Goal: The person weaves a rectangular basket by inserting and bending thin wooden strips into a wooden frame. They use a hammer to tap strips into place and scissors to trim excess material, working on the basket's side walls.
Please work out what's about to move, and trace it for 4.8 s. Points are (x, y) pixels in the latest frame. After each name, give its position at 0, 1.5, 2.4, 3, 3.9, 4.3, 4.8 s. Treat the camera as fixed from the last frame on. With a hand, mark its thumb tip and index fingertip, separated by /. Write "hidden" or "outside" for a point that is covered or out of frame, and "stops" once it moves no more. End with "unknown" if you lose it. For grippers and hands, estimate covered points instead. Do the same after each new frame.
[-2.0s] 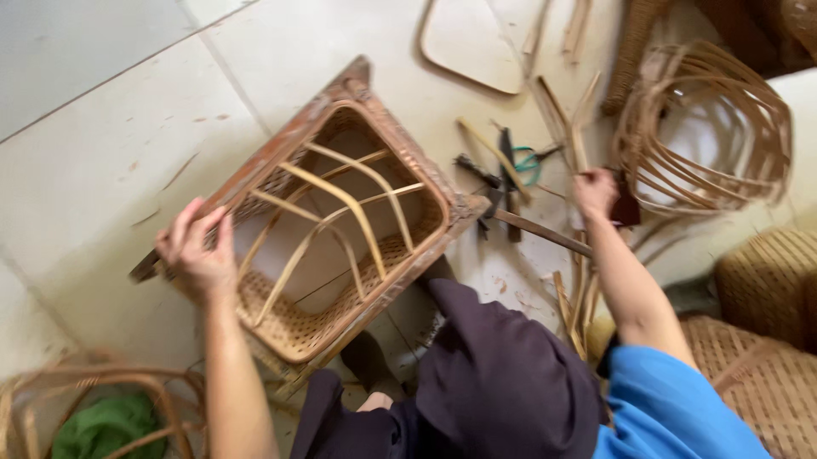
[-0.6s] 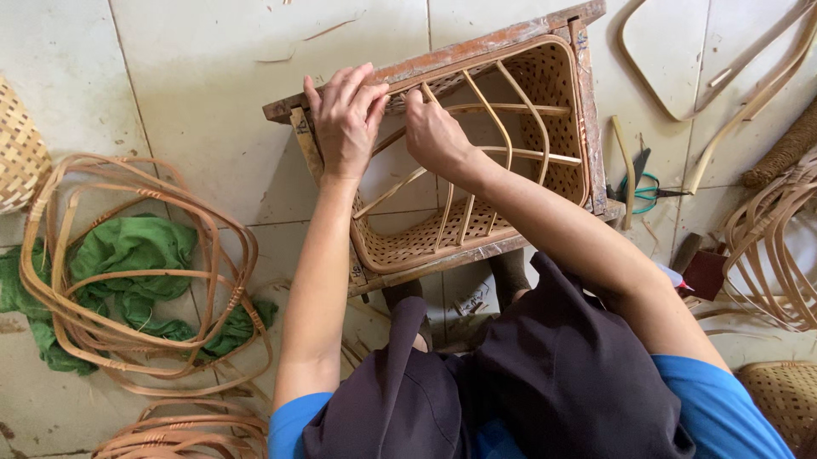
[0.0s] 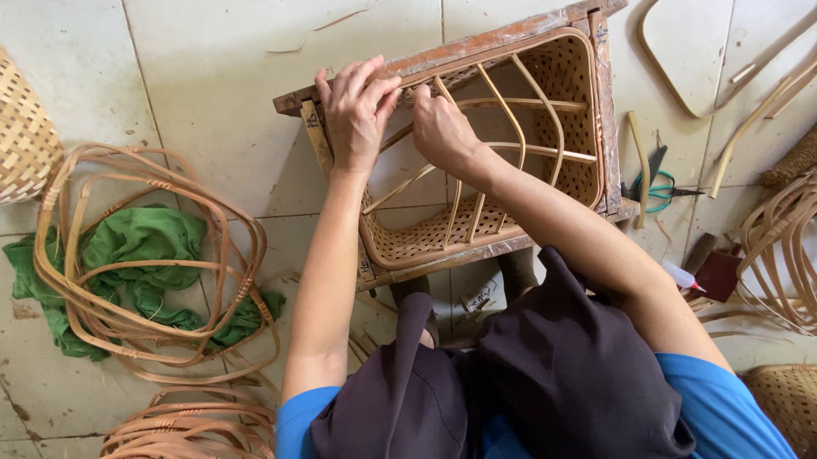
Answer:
woven basket in wooden frame: (470, 153) (474, 183) (462, 169) (463, 156) stops
yellowish bent bamboo strip: (521, 138) (521, 138) (521, 138) (521, 138) (443, 85) (422, 94) (415, 97)
tan bent bamboo strip: (457, 189) (479, 169) (479, 169) (479, 169) (479, 169) (479, 169) (459, 182)
left hand: (396, 92)/(392, 82) (330, 183)/(279, 143) (323, 139)/(274, 127) (375, 111)/(372, 95) (378, 96)/(376, 90) (378, 98)/(377, 91) (384, 89)/(382, 83)
right hand: (423, 114)/(425, 107) (607, 104)/(594, 102) (593, 73)/(576, 73) (583, 60)/(572, 46) (437, 94)/(447, 100) (430, 109)/(436, 114) (411, 108)/(428, 98)

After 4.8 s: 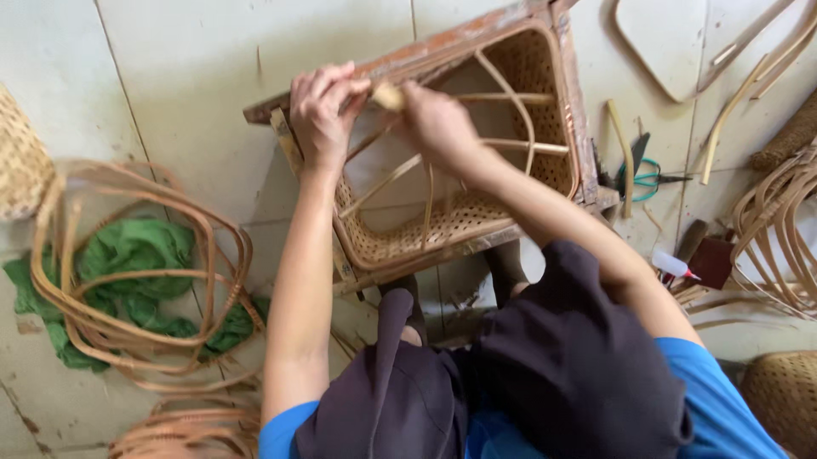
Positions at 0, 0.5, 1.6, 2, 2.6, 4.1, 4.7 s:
woven basket in wooden frame: (444, 150) (439, 148) (442, 152) (440, 155) (441, 154) (424, 154) (433, 155)
green-handled scissors: (654, 179) (654, 179) (654, 179) (654, 179) (654, 179) (637, 178) (674, 184)
yellowish bent bamboo strip: (388, 97) (483, 59) (626, 66) (637, 109) hidden hidden hidden
left hand: (363, 91)/(361, 85) (365, 99)/(356, 90) (369, 101)/(365, 100) (411, 121)/(404, 124) (397, 106)/(409, 120) (383, 138)/(380, 111) (397, 139)/(396, 111)
right hand: (392, 109)/(409, 99) (453, 109)/(454, 84) (608, 71)/(605, 71) (623, 122)/(637, 131) (528, 92)/(515, 76) (621, 174)/(637, 194) (664, 174)/(679, 175)

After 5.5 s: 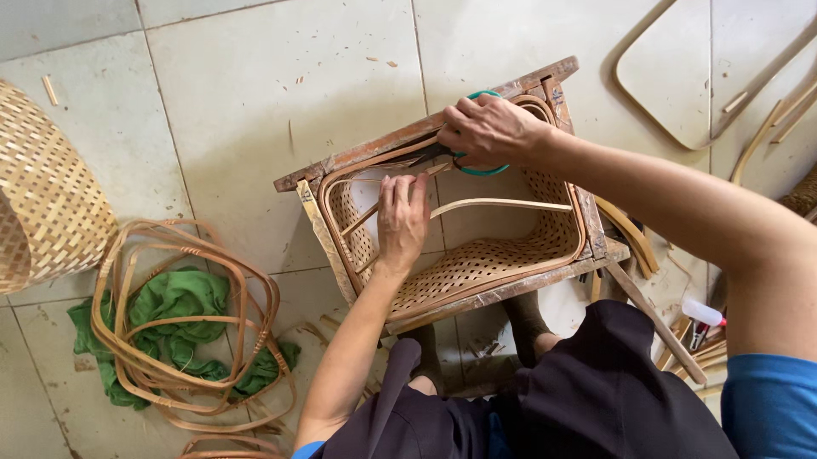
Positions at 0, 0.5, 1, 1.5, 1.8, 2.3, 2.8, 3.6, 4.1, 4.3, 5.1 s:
green-handled scissors: (462, 143) (449, 144) (446, 148) (437, 155) (412, 162) (423, 163) (421, 164) (407, 165) (409, 162) (411, 162) (398, 168)
left hand: (421, 194)/(421, 173) (424, 199)/(425, 176) (426, 200)/(425, 179) (425, 201)/(424, 179) (428, 203)/(426, 182) (427, 201)/(430, 184) stops
right hand: (459, 163)/(452, 127) (450, 163)/(440, 119) (445, 156)/(448, 127) (431, 154)/(439, 133) (420, 164)/(421, 135) (442, 171)/(439, 126) (427, 153)/(428, 135) (417, 156)/(418, 134) (399, 155)/(410, 143) (401, 154)/(410, 143) (407, 175)/(406, 135)

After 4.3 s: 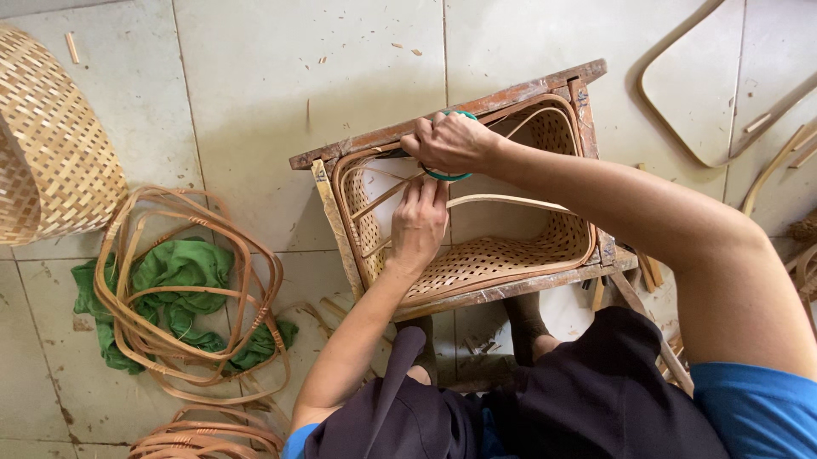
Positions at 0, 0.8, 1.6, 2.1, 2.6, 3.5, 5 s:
woven basket in wooden frame: (463, 199) (466, 201) (467, 201) (467, 200) (470, 201) (465, 203) (448, 205)
green-handled scissors: (431, 150) (424, 156) (422, 161) (415, 156) (424, 158) (655, 107) (640, 128)
left hand: (439, 204)/(439, 181) (442, 198)/(440, 182) (443, 207)/(445, 168) (440, 208)/(440, 179) (440, 208)/(440, 173) (413, 157)/(396, 138) (489, 305)/(489, 272)
right hand: (418, 144)/(427, 134) (421, 166)/(424, 125) (413, 169)/(425, 131) (409, 164)/(411, 126) (411, 142)/(420, 133) (648, 101)/(667, 104) (668, 113)/(644, 113)

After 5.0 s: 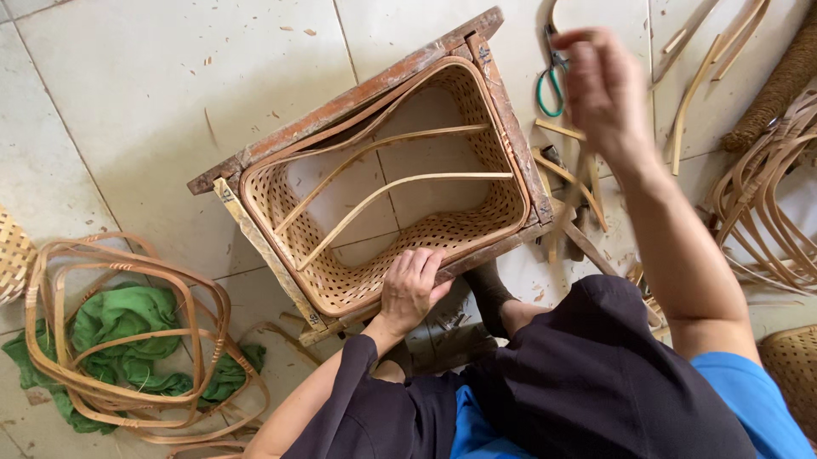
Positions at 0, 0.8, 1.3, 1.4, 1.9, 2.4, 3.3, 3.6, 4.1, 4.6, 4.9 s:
pale bent bamboo strip: hidden (547, 125) (571, 143) (560, 139) (488, 186) (469, 188) (464, 187) (464, 186) (453, 161) stops
yellowish bent bamboo strip: hidden hidden hidden hidden (566, 111) (566, 111) (566, 111) (566, 111) (578, 109) (473, 99) (423, 183)
left hand: (449, 283)/(441, 250) (455, 279)/(445, 248) (455, 279)/(445, 249) (455, 280)/(446, 249) (461, 279)/(445, 256) (464, 274)/(440, 254) (365, 116)/(358, 115) (365, 121)/(355, 110) (428, 292)/(419, 267) (432, 293)/(420, 268) (440, 289)/(417, 273)
right hand: (577, 52)/(556, 56) (547, 125)/(560, 120) (544, 84)/(561, 81) (542, 82)/(558, 78) (465, 69)/(459, 69) (432, 89)/(434, 97) (428, 105)/(426, 106) (409, 109)/(416, 98) (525, 105)/(527, 100) (472, 76)/(464, 85) (395, 120)/(389, 110)

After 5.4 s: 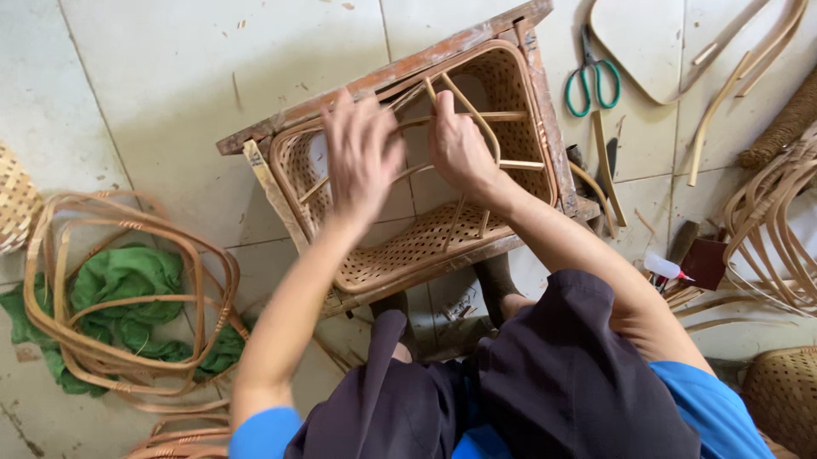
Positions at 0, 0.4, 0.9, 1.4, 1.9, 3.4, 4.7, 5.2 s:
yellowish bent bamboo strip: (460, 159) (461, 157) (444, 167) (450, 174) (449, 184) (436, 164) stops
tan bent bamboo strip: (605, 166) (605, 166) (605, 166) (605, 166) (605, 166) (593, 150) (406, 213) (419, 208)
left hand: (399, 146)/(390, 129) (384, 108)/(376, 99) (369, 126)/(356, 110) (361, 123)/(353, 114) (362, 119)/(355, 113) (321, 146)/(318, 135) (340, 134)/(334, 129) (343, 130)/(338, 126)
right hand: (435, 117)/(440, 112) (443, 121)/(445, 111) (424, 134)/(424, 122) (406, 124)/(411, 111) (403, 129)/(403, 116) (587, 125)/(601, 113) (359, 128)/(362, 128) (372, 137)/(377, 139)

